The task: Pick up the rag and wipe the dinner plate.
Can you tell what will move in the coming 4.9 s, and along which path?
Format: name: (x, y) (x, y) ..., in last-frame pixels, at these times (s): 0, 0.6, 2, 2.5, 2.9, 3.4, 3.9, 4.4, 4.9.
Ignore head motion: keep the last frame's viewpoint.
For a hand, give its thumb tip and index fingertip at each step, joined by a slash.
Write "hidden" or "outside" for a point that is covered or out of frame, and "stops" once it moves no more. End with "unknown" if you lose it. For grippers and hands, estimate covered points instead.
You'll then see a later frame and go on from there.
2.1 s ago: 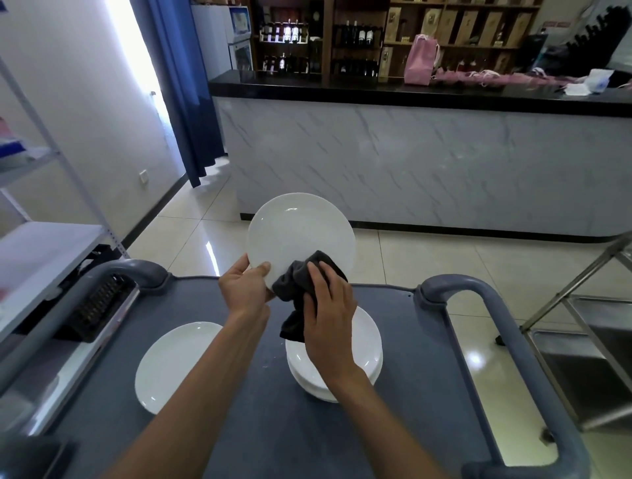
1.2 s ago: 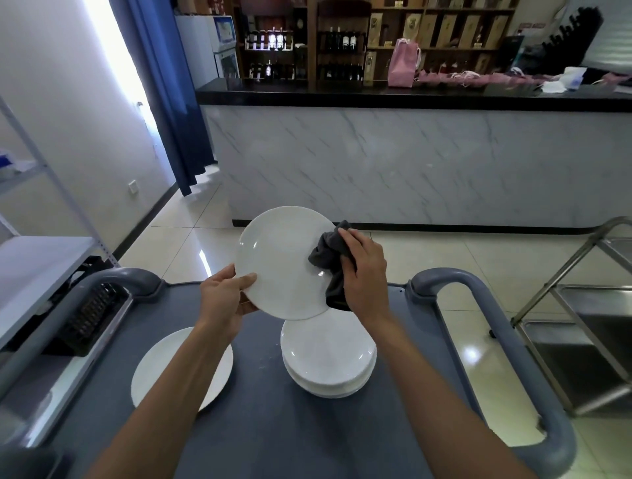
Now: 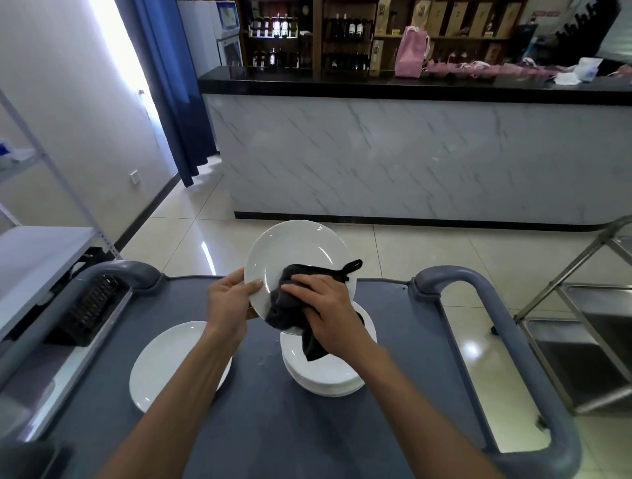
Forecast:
dark gray rag: (296, 301) (335, 261) (337, 276) (335, 275) (334, 282) (321, 305) (332, 316) (303, 285) (311, 284)
white dinner plate: (300, 274) (305, 275) (295, 279) (296, 278) (298, 280) (284, 290) (281, 279) (296, 289) (303, 293)
left hand: (261, 283)/(262, 267) (265, 280)/(266, 260) (257, 277)/(258, 260) (256, 276)/(265, 270) (256, 277)/(271, 302) (263, 290)/(272, 296) (245, 279)/(251, 272) (272, 285)/(272, 270) (282, 289)/(281, 271)
right hand: (308, 301)/(288, 284) (348, 255)/(353, 229) (337, 266)/(344, 241) (347, 269)/(343, 246) (356, 274)/(344, 256) (330, 292)/(322, 279) (350, 315)/(326, 285) (308, 275)/(314, 249) (317, 289)/(327, 255)

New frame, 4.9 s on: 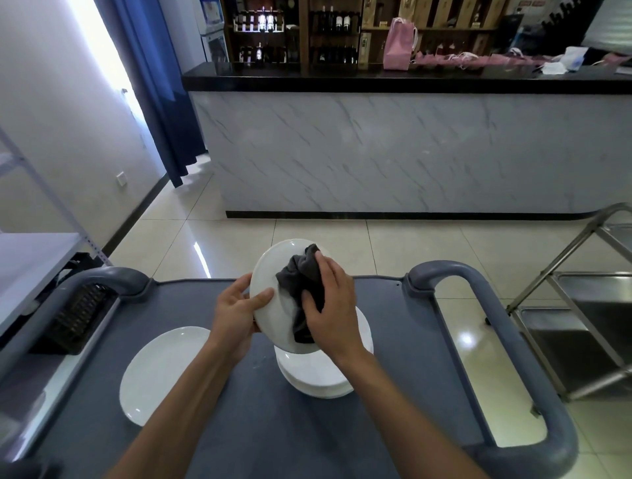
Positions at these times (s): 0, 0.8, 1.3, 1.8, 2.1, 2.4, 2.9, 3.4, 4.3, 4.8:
dark gray rag: (302, 286) (310, 260) (322, 263) (278, 293) (284, 301) (317, 284) (308, 249) (286, 253) (330, 335) (371, 318)
white dinner plate: (294, 295) (293, 293) (272, 262) (269, 264) (273, 265) (273, 264) (297, 289) (293, 297) (290, 280) (309, 273)
left hand: (273, 292)/(271, 274) (272, 290)/(269, 267) (243, 269)/(243, 251) (245, 272)/(242, 256) (245, 273)/(242, 257) (244, 272)/(244, 255) (270, 287)/(272, 267) (273, 294)/(270, 271) (263, 283)/(263, 268) (295, 279)/(296, 277)
right hand: (309, 291)/(318, 255) (325, 256)/(315, 231) (334, 258)/(328, 232) (298, 289)/(289, 262) (305, 296)/(292, 274) (335, 280)/(325, 255) (327, 235)/(313, 216) (306, 240)/(288, 218) (341, 321)/(333, 293) (387, 298)/(392, 276)

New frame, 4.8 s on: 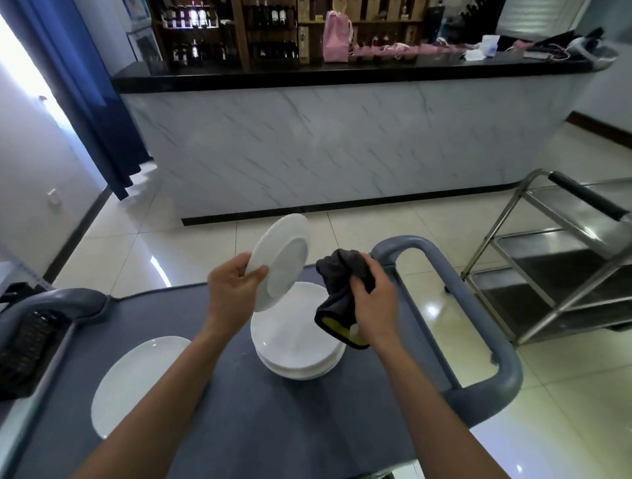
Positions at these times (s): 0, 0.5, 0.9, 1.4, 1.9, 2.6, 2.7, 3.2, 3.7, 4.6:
dark gray rag: (341, 294) (361, 311) (357, 330) (345, 341) (333, 345) (279, 335) (264, 334) (190, 351) (157, 372) (163, 383)
white dinner plate: (278, 262) (296, 293) (300, 304) (294, 319) (296, 322) stops
left hand: (265, 268)/(264, 266) (284, 310)/(297, 309) (279, 332)/(299, 328) (288, 356)/(297, 351) (278, 370)/(293, 358) (243, 360)/(246, 337) (231, 362)/(231, 339) (148, 394)/(145, 373) (113, 396)/(98, 390) (108, 401)/(98, 400)
right hand: (353, 274)/(355, 253) (378, 294)/(381, 272) (373, 314)/(377, 291) (360, 323)/(364, 302) (345, 327)/(350, 306) (289, 317)/(289, 297) (273, 316)/(272, 297) (197, 331)/(191, 311) (164, 352)/(155, 334) (170, 364)/(160, 345)

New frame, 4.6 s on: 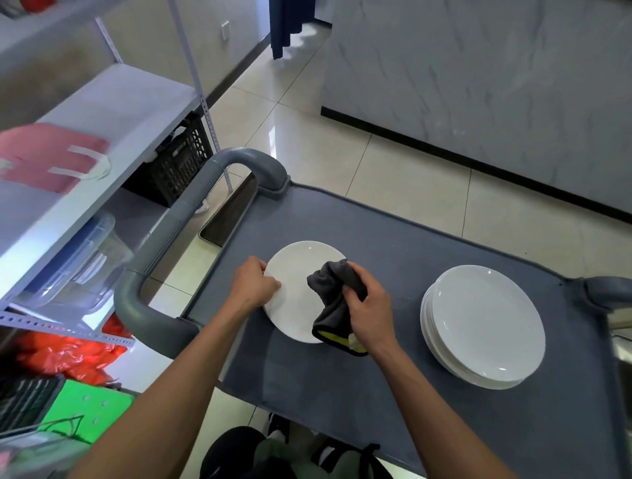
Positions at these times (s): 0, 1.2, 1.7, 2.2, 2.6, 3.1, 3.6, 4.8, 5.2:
dark gray rag: (336, 303) (367, 271) (418, 268) (442, 227) (425, 213) (478, 233) (434, 272) (467, 236) (440, 279)
white dinner plate: (308, 290) (370, 256) (433, 248) (447, 264) (445, 272) (434, 244) (443, 222) (456, 269) (442, 252)
left hand: (276, 283)/(268, 277) (326, 260)/(334, 252) (386, 246)/(395, 238) (398, 252)/(413, 244) (392, 260)/(412, 251) (382, 252)/(396, 235) (395, 240)/(403, 222) (408, 263)/(415, 249) (393, 256)/(403, 240)
right hand: (347, 289)/(344, 265) (380, 269)/(385, 243) (425, 281)/(451, 243) (455, 237)/(477, 200) (442, 223)/(455, 182) (497, 245)/(518, 209) (436, 281)/(482, 263) (487, 247)/(500, 212) (455, 296)/(459, 259)

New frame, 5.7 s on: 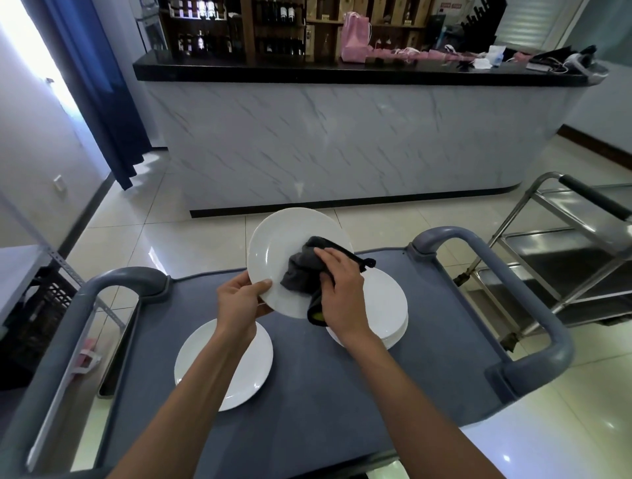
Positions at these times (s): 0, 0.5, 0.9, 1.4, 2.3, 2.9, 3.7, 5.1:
dark gray rag: (309, 273) (294, 247) (317, 246) (313, 283) (337, 247) (345, 236) (359, 240) (323, 258)
white dinner plate: (300, 263) (313, 283) (298, 268) (290, 246) (303, 255) (308, 243) (327, 247) (308, 246)
left hand: (270, 284)/(272, 269) (280, 295)/(283, 279) (267, 287)/(267, 270) (260, 270)/(256, 254) (268, 263)/(270, 249) (273, 257)/(277, 243) (264, 269)/(278, 277) (278, 255)/(276, 245)
right hand: (326, 274)/(318, 250) (313, 242)/(305, 221) (335, 248)/(331, 223) (323, 282)/(333, 258) (347, 245)/(352, 218) (353, 232)/(356, 200) (373, 241)/(370, 216) (342, 246)/(331, 229)

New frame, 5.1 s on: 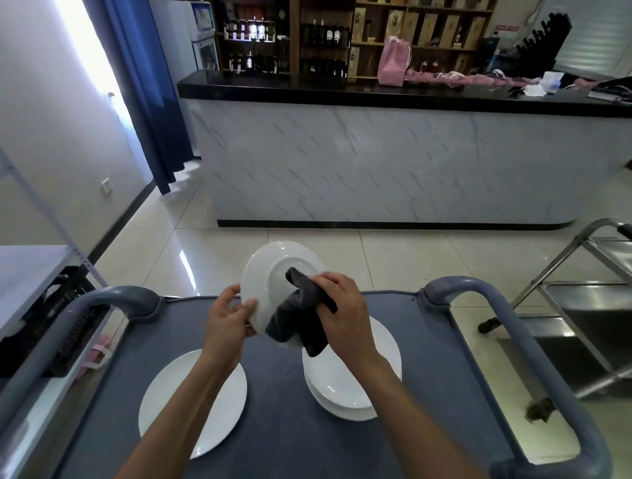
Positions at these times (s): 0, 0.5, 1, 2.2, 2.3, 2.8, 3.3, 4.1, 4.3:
dark gray rag: (299, 311) (280, 304) (286, 303) (298, 299) (286, 307) (276, 322) (328, 279) (274, 289) (311, 299)
white dinner plate: (287, 293) (287, 297) (290, 310) (260, 295) (261, 293) (262, 287) (270, 289) (281, 313) (291, 313)
left hand: (253, 300)/(252, 289) (253, 303)/(254, 291) (256, 304)/(262, 292) (227, 300)/(229, 281) (229, 298)/(230, 280) (223, 298)/(226, 282) (225, 293)/(234, 274) (248, 304)/(256, 288) (258, 305)/(264, 288)
right hand: (323, 300)/(313, 278) (277, 321)/(286, 278) (289, 302)/(288, 272) (297, 291)/(306, 268) (287, 299)/(296, 274) (285, 320)/(291, 289) (330, 268)/(333, 246) (279, 281)/(279, 254) (317, 288)/(319, 262)

